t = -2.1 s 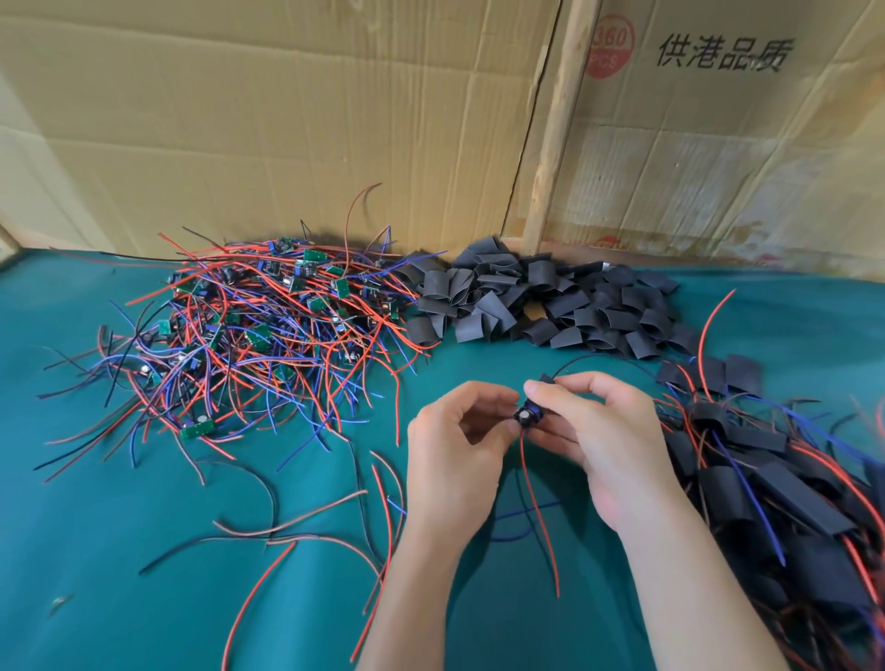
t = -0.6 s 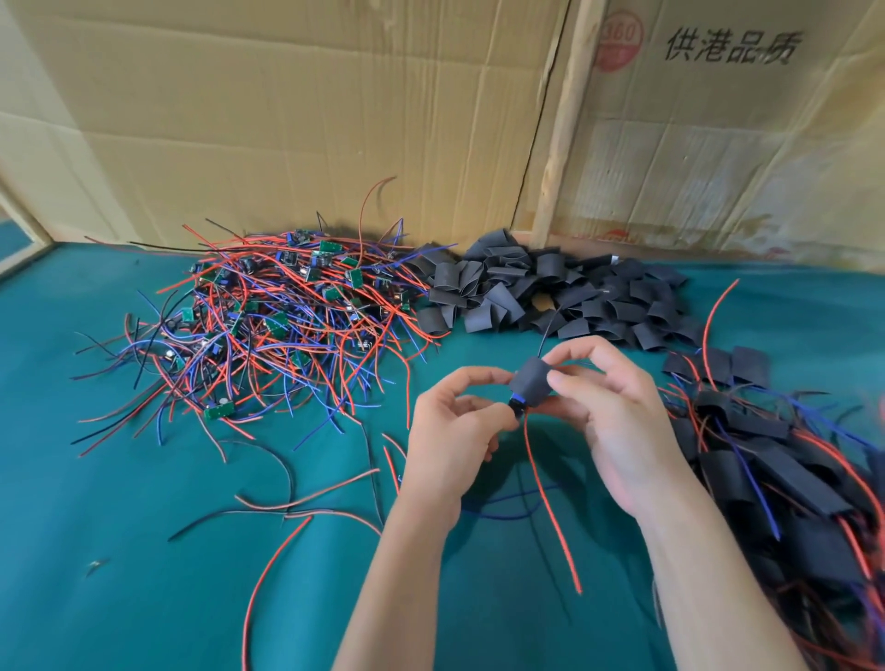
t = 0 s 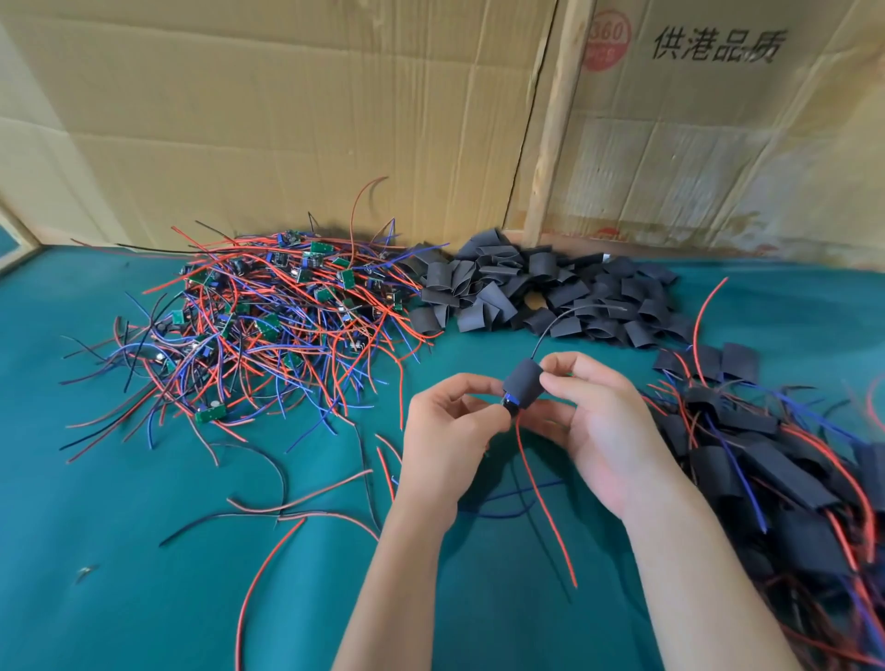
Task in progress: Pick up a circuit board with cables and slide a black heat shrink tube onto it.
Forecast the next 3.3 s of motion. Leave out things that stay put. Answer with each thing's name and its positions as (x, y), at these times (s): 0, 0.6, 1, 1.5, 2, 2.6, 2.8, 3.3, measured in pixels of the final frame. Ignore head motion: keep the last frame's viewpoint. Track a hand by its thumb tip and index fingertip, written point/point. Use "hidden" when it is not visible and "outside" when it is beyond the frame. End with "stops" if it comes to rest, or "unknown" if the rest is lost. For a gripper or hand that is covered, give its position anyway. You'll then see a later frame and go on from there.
circuit board with cables: (512, 401) (517, 391) (527, 402) (512, 397) (503, 397) (529, 395) (518, 383) (502, 370)
black heat shrink tube: (524, 382) (534, 374) (541, 382) (532, 381) (522, 388) (540, 380) (527, 369) (520, 357)
left hand: (507, 421)/(514, 397) (512, 404)/(510, 389) (519, 415)/(524, 385) (508, 410)/(519, 389) (499, 403)/(513, 387) (533, 401)/(524, 394) (518, 383)/(513, 377) (497, 382)/(495, 374)
right hand: (538, 384)/(544, 375) (550, 382)/(555, 374) (560, 385)/(556, 380) (552, 383)/(549, 377) (532, 379)/(542, 387) (547, 368)/(550, 375) (537, 367)/(532, 368) (529, 380)/(522, 357)

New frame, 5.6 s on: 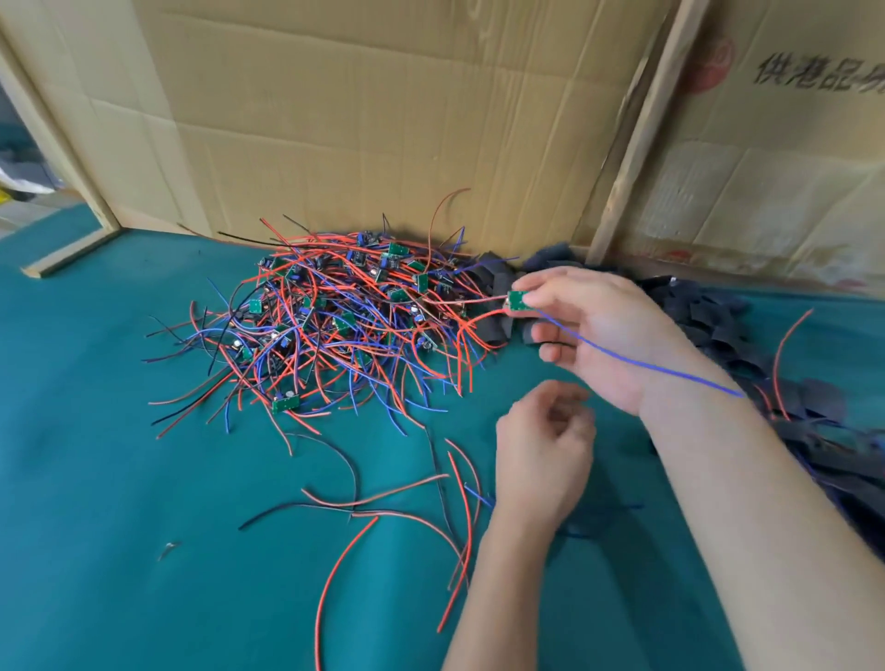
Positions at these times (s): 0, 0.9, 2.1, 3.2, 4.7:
circuit board with cables: (517, 300) (539, 422) (566, 414) (565, 411) (587, 418)
black heat shrink tube: hidden hidden (604, 374) (594, 395) (674, 359)
left hand: (575, 413)/(592, 403) (537, 392)/(558, 396) (566, 400)/(600, 412) (587, 428)/(594, 395) (591, 442)/(614, 405)
right hand: (522, 304)/(514, 293) (592, 323)/(587, 312) (614, 395)/(596, 352) (584, 409)/(592, 389) (677, 349)/(707, 346)

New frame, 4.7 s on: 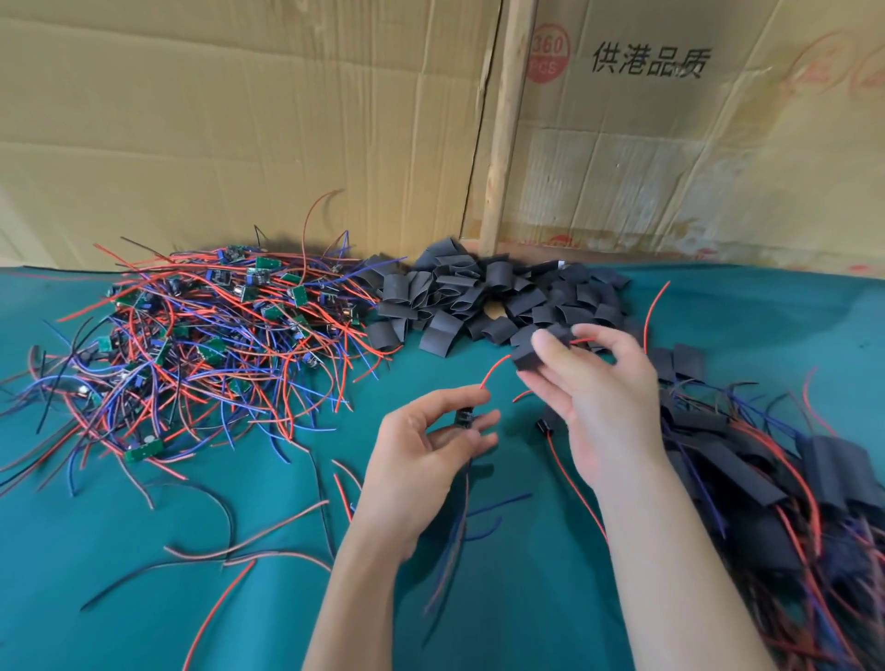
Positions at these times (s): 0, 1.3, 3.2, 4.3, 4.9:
black heat shrink tube: (539, 346) (480, 406) hidden hidden hidden
circuit board with cables: hidden hidden (392, 351) (413, 428) (441, 442)
black heat shrink tube: (441, 332) (441, 332) hidden (433, 332) (449, 394)
left hand: (472, 439)/(487, 399) (465, 438)/(451, 419) (410, 393)/(431, 393) (420, 388)/(436, 408) (445, 405)/(467, 397)
right hand: (538, 336)/(568, 328) (464, 399)/(483, 393) (373, 346)/(394, 364) (442, 350)/(452, 357) (451, 412)/(458, 388)

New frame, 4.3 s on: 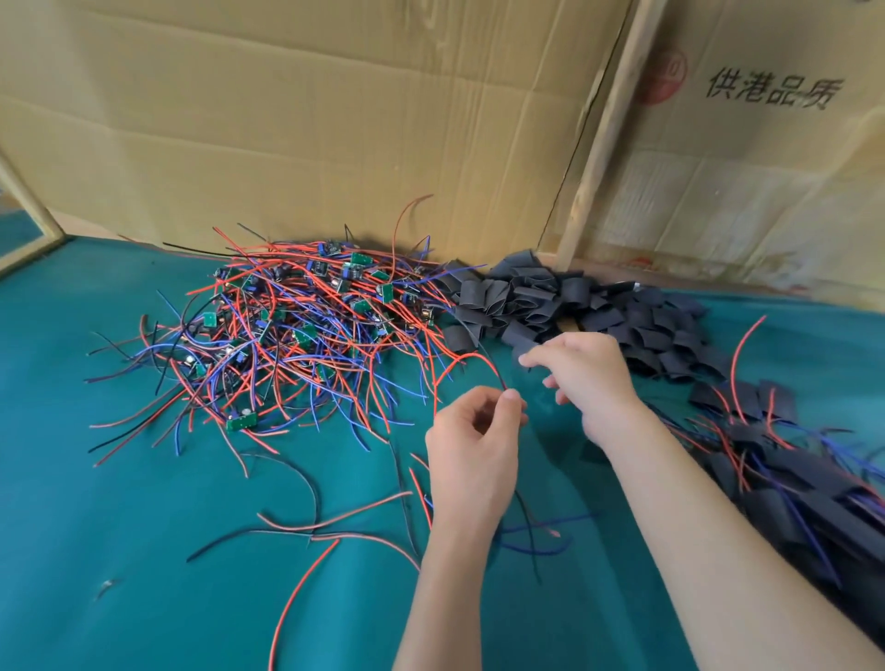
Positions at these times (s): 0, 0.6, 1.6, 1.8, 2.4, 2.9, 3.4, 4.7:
circuit board with cables: (501, 432) (527, 449) (551, 485) (552, 490) (554, 493) (554, 517) (556, 527) (525, 515)
black heat shrink tube: (521, 340) (561, 402) (639, 357) (605, 364) (635, 345) (604, 363) (627, 342) (565, 417)
left hand: (510, 394)/(525, 414) (532, 413)/(558, 408) (549, 450)/(568, 384) (550, 451)/(570, 392) (563, 449)/(586, 400) (550, 395)/(572, 397) (552, 403)/(573, 400) (520, 433)/(532, 408)
right hand: (524, 359)/(534, 366) (549, 420)/(556, 397) (615, 363)/(645, 341) (572, 374)/(597, 347) (610, 345)/(645, 330) (580, 367)/(607, 347) (606, 339)/(640, 322) (547, 426)/(563, 400)

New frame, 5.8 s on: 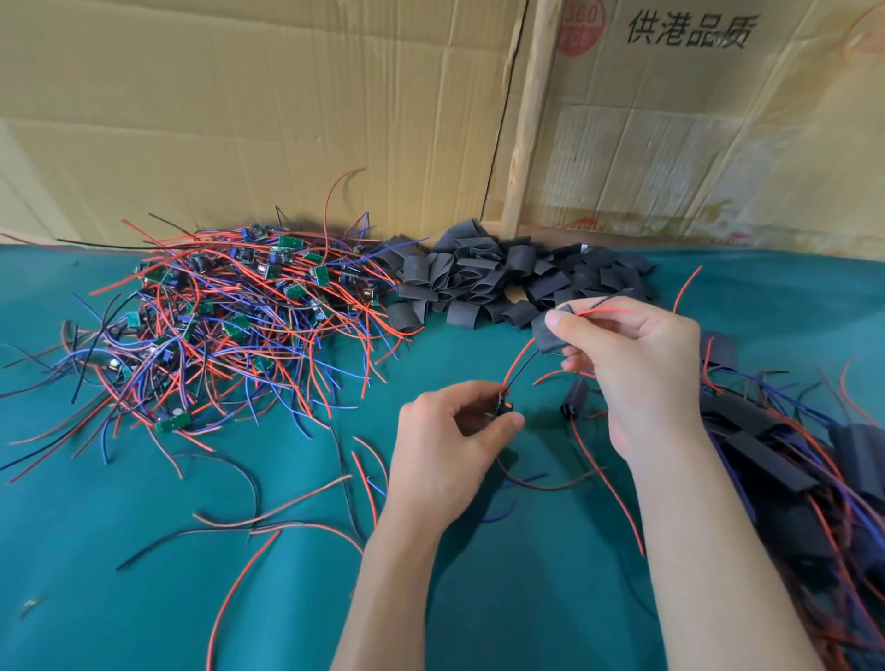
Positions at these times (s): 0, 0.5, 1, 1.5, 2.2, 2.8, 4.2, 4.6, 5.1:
circuit board with cables: (502, 408) (488, 392) (485, 401) (480, 400) (482, 400) (506, 385) (712, 438) stops
black heat shrink tube: (552, 329) (506, 380) (507, 389) (501, 388) (504, 385) (520, 369) (736, 418) stops
left hand: (517, 418)/(511, 397) (492, 409)/(496, 381) (493, 417)/(489, 392) (492, 410)/(480, 388) (488, 416)/(493, 401) (492, 407)/(481, 363) (340, 322)/(308, 310) (324, 324)/(309, 324) (319, 322)/(310, 313)
right hand: (554, 317)/(561, 314) (500, 376)/(503, 372) (507, 397)/(505, 378) (495, 404)/(493, 378) (497, 392)/(498, 373) (494, 378)/(502, 365) (464, 394)/(464, 411) (445, 364)/(435, 364) (398, 321)/(404, 314)

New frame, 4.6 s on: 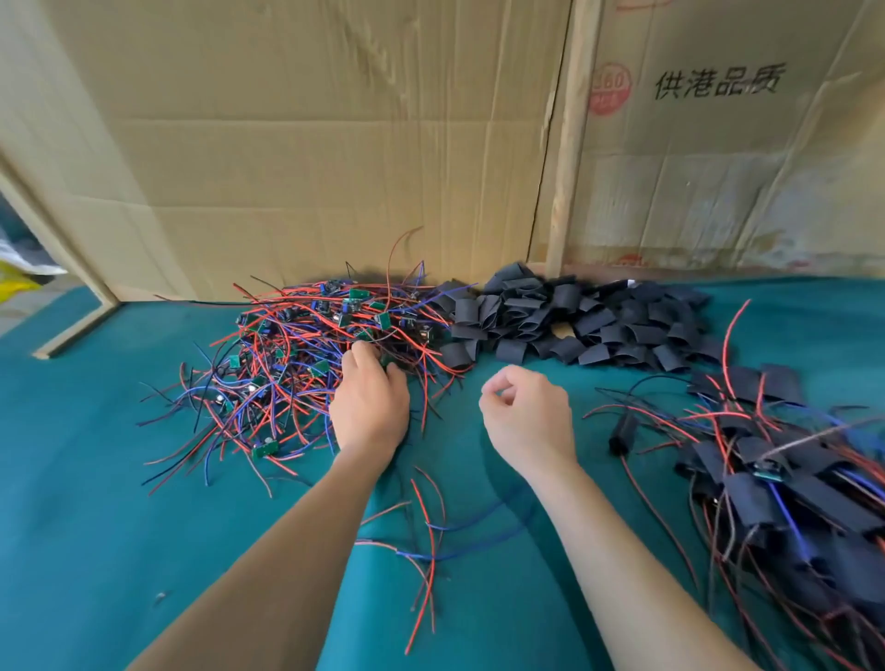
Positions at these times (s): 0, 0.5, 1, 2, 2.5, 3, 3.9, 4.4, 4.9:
circuit board with cables: (387, 358) (381, 357) (369, 351) (491, 481) (483, 463) (464, 446) (474, 416) (431, 449) (488, 493)
black heat shrink tube: (455, 354) (455, 352) (534, 374) (527, 416) (515, 409) (462, 426) (485, 388) (544, 380) (508, 425)
left hand: (388, 363)/(374, 363) (383, 361)/(376, 354) (377, 351)/(372, 342) (499, 480)/(486, 472) (492, 458)/(486, 451) (476, 447)/(465, 426) (457, 422)/(471, 416) (419, 435)/(434, 440) (461, 417)/(498, 454)
right hand: (495, 399)/(486, 399) (452, 359)/(457, 352) (509, 364)/(508, 388) (511, 405)/(513, 412) (528, 393)/(524, 398) (475, 425)/(474, 420) (491, 405)/(511, 395) (553, 391)/(554, 373) (509, 443)/(515, 435)

